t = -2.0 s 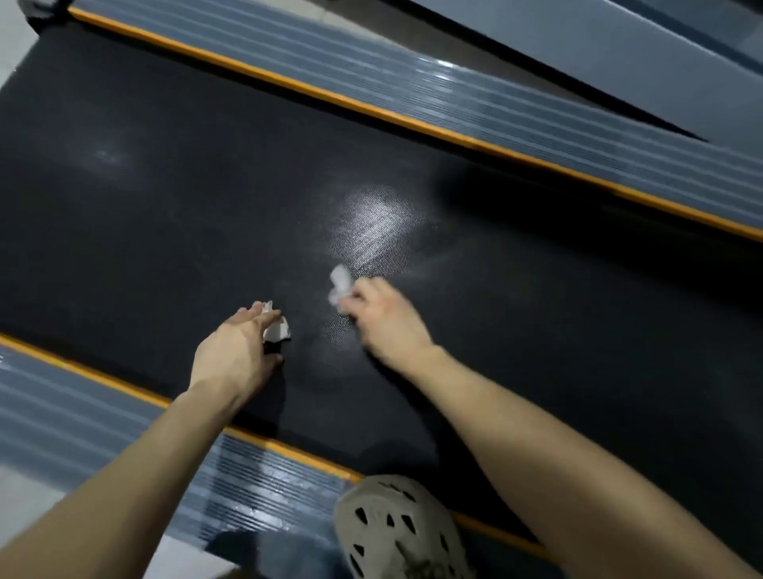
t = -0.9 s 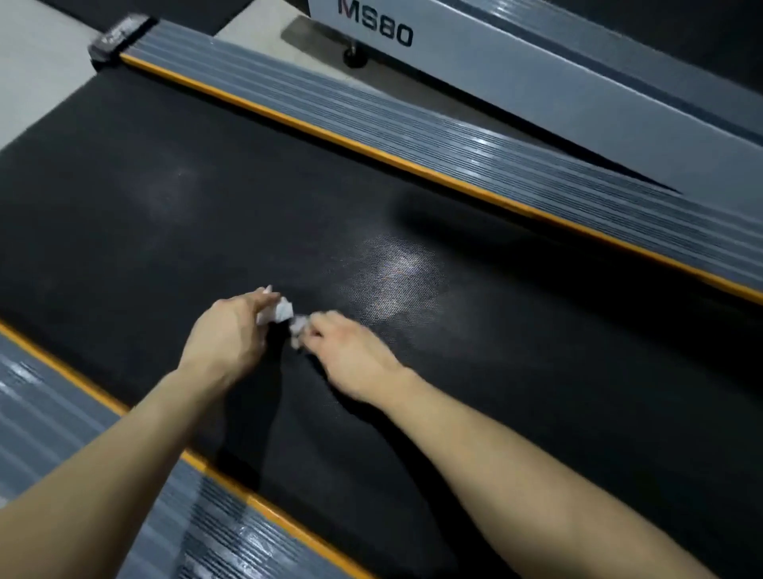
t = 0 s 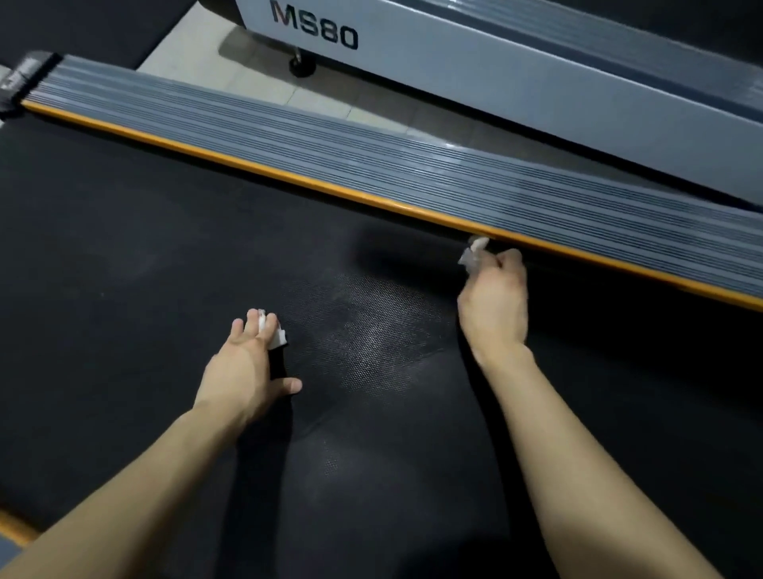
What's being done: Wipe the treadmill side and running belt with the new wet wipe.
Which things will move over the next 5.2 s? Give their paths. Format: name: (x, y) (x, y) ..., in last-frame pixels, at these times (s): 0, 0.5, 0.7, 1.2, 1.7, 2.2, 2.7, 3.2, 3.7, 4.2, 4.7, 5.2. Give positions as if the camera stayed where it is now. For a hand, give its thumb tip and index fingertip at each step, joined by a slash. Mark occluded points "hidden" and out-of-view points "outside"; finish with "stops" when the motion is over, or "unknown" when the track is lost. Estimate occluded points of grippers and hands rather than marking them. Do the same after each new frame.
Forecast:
crumpled soiled grayish wet wipe: (473, 253) (463, 254) (559, 279) (656, 317) (544, 286) (399, 351) (257, 474) (195, 563) (161, 534) (131, 563) outside outside
clean white wet wipe: (273, 331) (271, 330) (273, 330) (379, 347) (378, 348) (283, 427) (186, 499) (117, 529) (58, 544) (47, 551) (30, 557) (53, 543)
left hand: (302, 379)/(273, 310) (299, 378)/(271, 312) (300, 381)/(272, 316) (402, 409)/(381, 322) (400, 407)/(379, 318) (287, 435)/(293, 412) (195, 507)/(186, 467) (104, 545)/(111, 519) (51, 553)/(58, 541) (41, 570)/(39, 552) (23, 576)/(23, 555) (47, 555)/(51, 534)
right hand: (480, 272)/(479, 254) (476, 280)/(470, 251) (559, 308)/(564, 276) (655, 339)/(647, 326) (553, 311)/(540, 286) (425, 375)/(412, 366) (301, 478)/(265, 473) (233, 529)/(209, 543) (184, 506)/(183, 507) (142, 537)/(138, 545) outside outside

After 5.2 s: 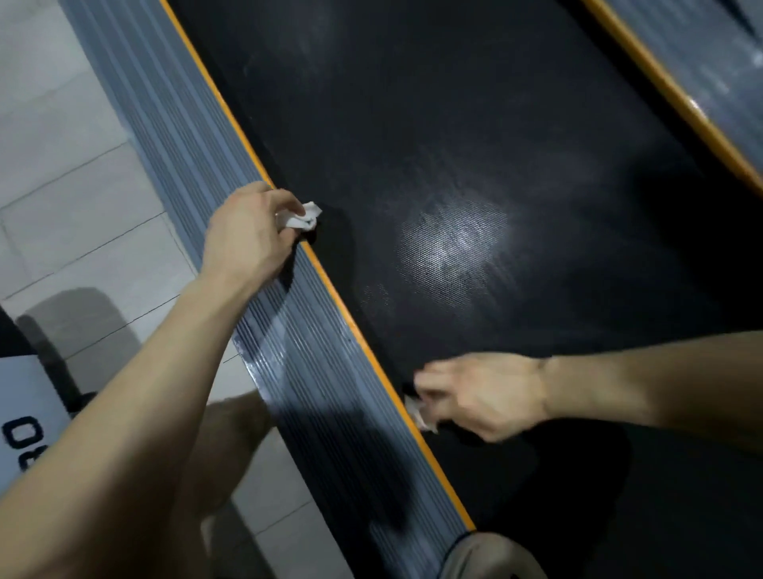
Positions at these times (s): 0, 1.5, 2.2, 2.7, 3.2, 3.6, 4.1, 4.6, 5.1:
crumpled soiled grayish wet wipe: (418, 412) (515, 379) outside outside outside (670, 358) (649, 324) (602, 336) (602, 336)
clean white wet wipe: (299, 217) (497, 295) (516, 329) (539, 342) (539, 341) (545, 337) (545, 296) (553, 292) (673, 304)
left hand: (294, 222)/(299, 210) (496, 304)/(504, 290) (499, 340)/(523, 320) (522, 350)/(546, 333) (525, 347)/(546, 334) (531, 342)/(554, 331) (550, 283)/(541, 277) (544, 280)/(548, 282) (555, 276)/(565, 279)
right hand: (447, 416)/(429, 420) (554, 407)/(518, 376) outside outside outside (669, 395)/(665, 360) (670, 321)/(655, 323) (628, 326)/(635, 313) (675, 311)/(688, 318)

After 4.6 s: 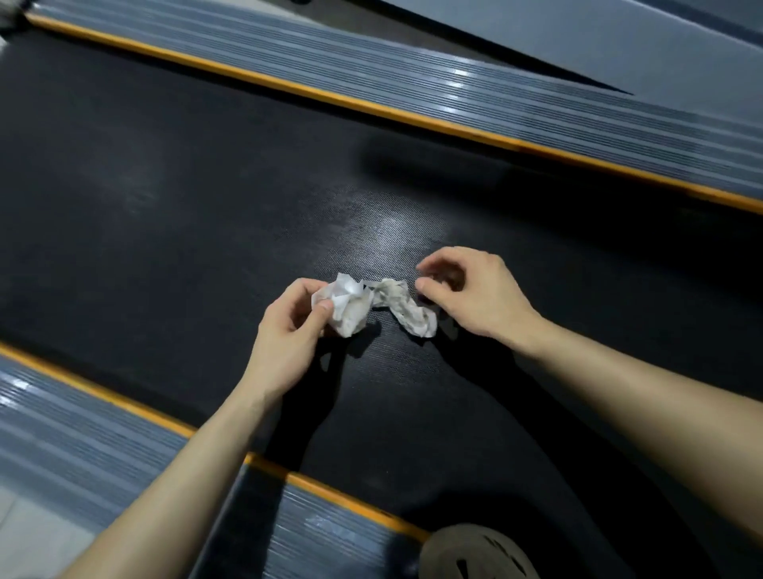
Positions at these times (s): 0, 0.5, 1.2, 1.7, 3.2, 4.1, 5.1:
clean white wet wipe: (345, 303) (420, 254) (403, 305) (405, 313) (396, 296) (725, 290) outside
left hand: (330, 300)/(336, 298) (337, 291)/(348, 287) (366, 307)/(364, 316) (381, 316)/(372, 307) (391, 303)/(385, 297) (555, 315)/(576, 241) (552, 313)/(588, 239)
right hand: (417, 285)/(418, 271) (423, 258)/(437, 255) (399, 313)/(406, 297) (412, 268)/(414, 283) (400, 298)/(404, 292) (685, 292)/(696, 264) outside

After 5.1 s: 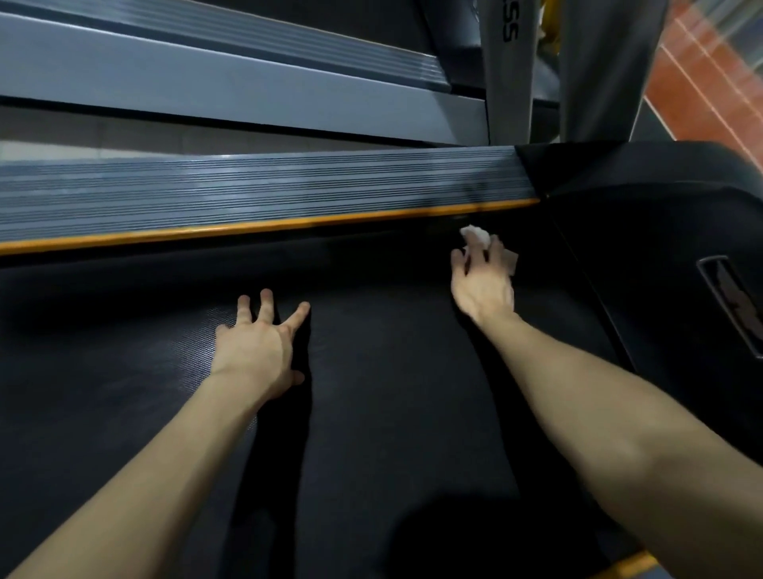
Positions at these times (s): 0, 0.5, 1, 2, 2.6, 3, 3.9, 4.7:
clean white wet wipe: (486, 247) (537, 242) (561, 274) (583, 313) (541, 333) (597, 363) (430, 363) (418, 321)
left hand: (311, 373)/(307, 290) (373, 394)/(382, 291) (377, 395)/(384, 291) (372, 395)/(377, 294) (390, 364)/(437, 327) (390, 362)/(437, 326) (371, 381)/(391, 304) (279, 492)/(234, 352)
right hand: (454, 253)/(464, 235) (516, 247)/(527, 236) (528, 283)/(537, 267) (536, 318)/(562, 295) (498, 341)/(519, 314) (572, 380)/(590, 351) (420, 400)/(408, 364) (376, 350)/(390, 309)

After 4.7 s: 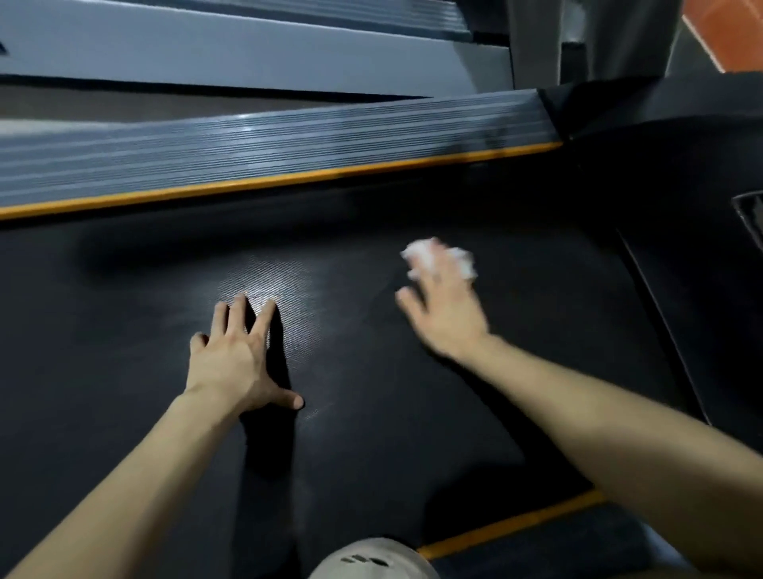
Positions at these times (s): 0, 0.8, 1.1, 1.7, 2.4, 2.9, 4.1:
clean white wet wipe: (438, 260) (391, 236) (275, 318) (296, 357) (487, 327) (475, 338) (505, 326)
left hand: (316, 405)/(271, 290) (271, 412)/(204, 299) (268, 412)/(204, 300) (269, 415)/(208, 301) (297, 467)/(294, 322) (299, 466)/(296, 320) (397, 388)/(453, 283)
right hand: (399, 288)/(411, 252) (371, 257)/(367, 226) (260, 368)/(247, 324) (283, 400)/(269, 361) (458, 340)/(473, 306) (446, 360)/(456, 323) (468, 354)/(476, 316)

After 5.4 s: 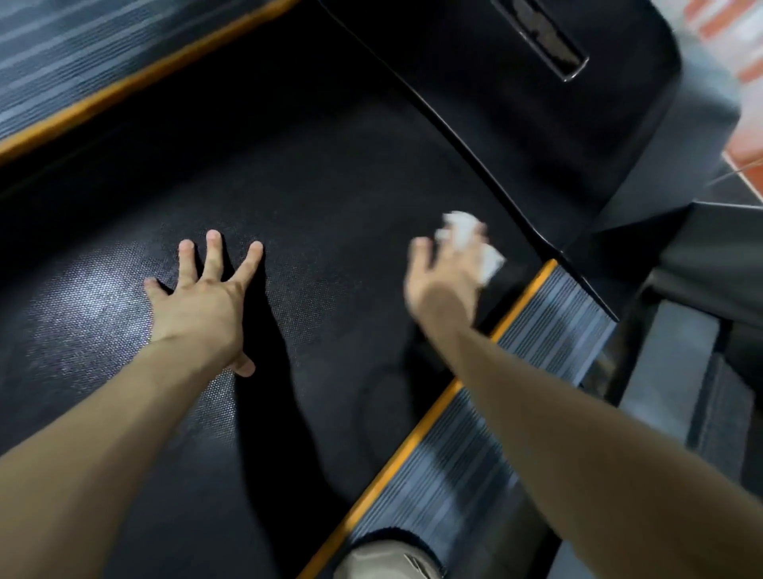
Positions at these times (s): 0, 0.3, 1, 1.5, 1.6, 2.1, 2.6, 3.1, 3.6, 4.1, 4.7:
clean white wet wipe: (469, 246) (481, 276) (356, 340) (492, 282) (459, 295) (404, 336) (399, 324) (379, 311) (292, 380) (282, 359) (273, 358)
left hand: (257, 376)/(255, 227) (259, 378)/(256, 229) (251, 355)/(276, 297) (260, 437)/(253, 357) (262, 451)/(247, 365) (265, 448)/(248, 370) (238, 535)/(176, 445) outside/(122, 507) outside/(124, 505) outside outside
right hand: (421, 239)/(453, 226) (438, 286)/(462, 260) (312, 389)/(339, 331) (485, 313)/(497, 274) (459, 324)/(459, 292) (412, 347)/(405, 329) (416, 333)/(408, 320) (378, 308)/(381, 286) (312, 390)/(289, 371) (298, 355)/(288, 340) (288, 357)/(276, 329)

